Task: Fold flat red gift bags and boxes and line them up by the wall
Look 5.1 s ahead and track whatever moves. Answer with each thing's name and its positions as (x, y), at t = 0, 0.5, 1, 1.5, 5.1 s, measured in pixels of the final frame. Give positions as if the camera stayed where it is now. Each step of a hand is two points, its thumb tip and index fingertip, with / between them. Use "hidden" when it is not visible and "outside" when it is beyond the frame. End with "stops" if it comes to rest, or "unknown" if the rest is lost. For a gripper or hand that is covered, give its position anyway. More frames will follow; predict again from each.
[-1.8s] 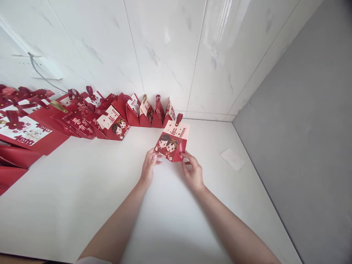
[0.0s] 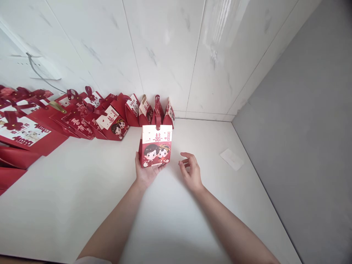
red gift box with cartoon couple faces: (156, 146) (147, 144) (172, 157) (160, 171) hidden
left hand: (140, 151)/(157, 146) (139, 152)/(156, 148) (154, 154)/(159, 152) (125, 166)/(135, 155) outside
right hand: (181, 162)/(181, 156) (182, 162)/(180, 158) (176, 170)/(176, 160) (171, 186)/(168, 184) (161, 205)/(159, 205)

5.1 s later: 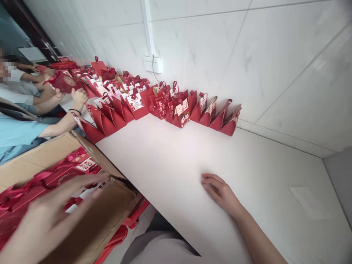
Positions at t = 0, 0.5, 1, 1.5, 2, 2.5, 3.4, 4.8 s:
red gift box with bride in white dress and groom: (232, 122) (232, 122) (235, 115) (225, 154) (227, 140) (223, 138) (223, 137) (215, 130)
left hand: (94, 193)/(101, 175) (203, 153)/(206, 147) (200, 154)/(204, 151) (212, 162)/(212, 146) (215, 134)/(213, 138) (215, 132)/(219, 134) (215, 132)/(218, 135) (207, 128)/(207, 130)
right hand: (207, 185)/(203, 185) (216, 150)/(216, 141) (229, 120)/(229, 115) (238, 155)/(242, 157) (233, 148)/(232, 151) (237, 144)/(232, 140) (230, 145)/(229, 138) (294, 151)/(312, 154)

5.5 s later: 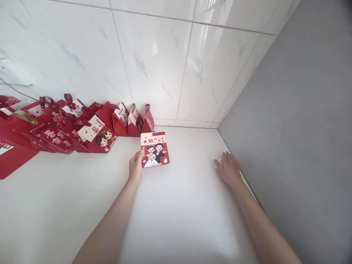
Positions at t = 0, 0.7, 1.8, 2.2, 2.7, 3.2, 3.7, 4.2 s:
red gift box with bride in white dress and groom: (155, 149) (154, 149) (157, 152) (161, 152) (161, 152) (169, 167) (169, 183) (163, 154)
white tissue: (224, 161) (216, 145) (239, 198) (238, 187) stops
left hand: (143, 151)/(147, 150) (143, 151)/(147, 151) (146, 152)/(150, 151) (153, 156)/(153, 152) (147, 154)/(157, 150) (160, 166)/(164, 160) (158, 176)/(166, 171) (151, 156)/(156, 150)
right hand: (216, 161)/(224, 155) (210, 145)/(220, 140) (238, 205)/(240, 187) (207, 170)/(205, 164) (164, 166)/(166, 152) (189, 156)/(186, 147) (185, 149)/(176, 149) (169, 162)/(169, 150)

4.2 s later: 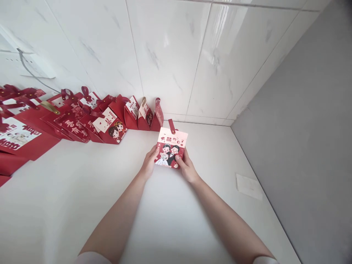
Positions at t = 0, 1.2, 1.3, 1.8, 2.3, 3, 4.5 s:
red gift box with bride in white dress and groom: (171, 148) (165, 162) (165, 163) (166, 165) (168, 164) (169, 144) (171, 147)
left hand: (160, 148)/(165, 144) (162, 148)/(164, 153) (164, 150)/(164, 156) (169, 152)/(167, 160) (170, 154)/(169, 157) (157, 145)/(161, 138) (168, 153)/(167, 142)
right hand: (178, 156)/(177, 144) (174, 166)/(173, 154) (174, 166)/(171, 156) (173, 166)/(168, 156) (173, 165)/(182, 153) unknown

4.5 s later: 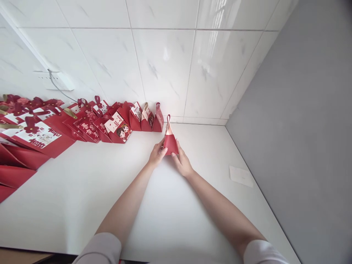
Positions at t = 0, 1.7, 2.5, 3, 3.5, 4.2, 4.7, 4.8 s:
left hand: (167, 148)/(167, 139) (159, 144)/(168, 140) (160, 141)/(163, 137) (152, 140)/(161, 138) (161, 143)/(164, 142) (158, 142)/(162, 139) (163, 145)/(161, 138) (163, 145)/(163, 139)
right hand: (173, 153)/(176, 140) (178, 143)/(179, 137) (178, 145)/(177, 143) (172, 150)/(172, 141) (174, 147)/(173, 142) (176, 145)/(176, 144) (182, 143)/(176, 154) (184, 143)/(178, 157)

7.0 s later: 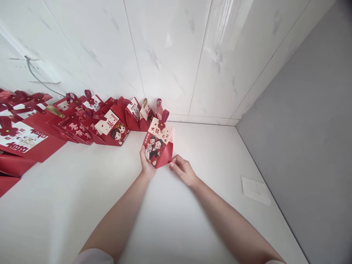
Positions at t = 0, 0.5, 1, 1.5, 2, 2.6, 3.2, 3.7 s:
red gift box with bride in white dress and groom: (159, 143) (164, 143) (170, 142) (174, 145) (173, 146) (168, 149) (165, 148) (156, 142)
left hand: (144, 145)/(154, 139) (149, 144)/(159, 141) (158, 148)/(163, 143) (157, 147)/(167, 145) (155, 145)/(164, 147) (162, 148)/(161, 144) (166, 152)/(159, 137) (151, 147)/(156, 141)
right hand: (171, 163)/(173, 166) (172, 163)/(174, 169) (173, 163)/(173, 169) (171, 166)/(173, 176) (185, 152)/(181, 165) (183, 152)/(179, 147) (180, 155)/(174, 154) (179, 155)/(176, 152)

